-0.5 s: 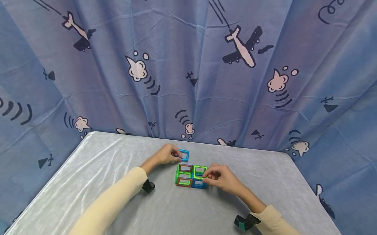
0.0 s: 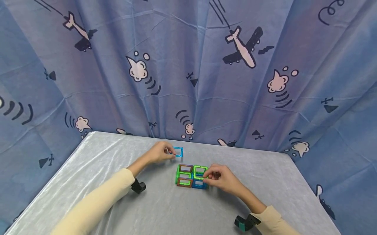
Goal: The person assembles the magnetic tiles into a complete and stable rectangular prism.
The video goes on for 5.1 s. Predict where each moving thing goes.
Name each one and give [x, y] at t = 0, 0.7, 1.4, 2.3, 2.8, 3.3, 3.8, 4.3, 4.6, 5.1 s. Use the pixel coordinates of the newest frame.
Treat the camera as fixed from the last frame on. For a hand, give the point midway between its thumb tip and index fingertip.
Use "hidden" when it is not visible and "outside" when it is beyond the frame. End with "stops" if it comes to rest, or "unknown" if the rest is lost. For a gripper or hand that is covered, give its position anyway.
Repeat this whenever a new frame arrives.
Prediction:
light blue square magnetic tile: [177, 152] [181, 161] [182, 167] [186, 171] stops
left hand: [182, 156] [184, 167] [187, 172] [191, 177] [191, 174] [189, 169] stops
right hand: [209, 179] [209, 179] [209, 179] [210, 179] [210, 178] [213, 171] stops

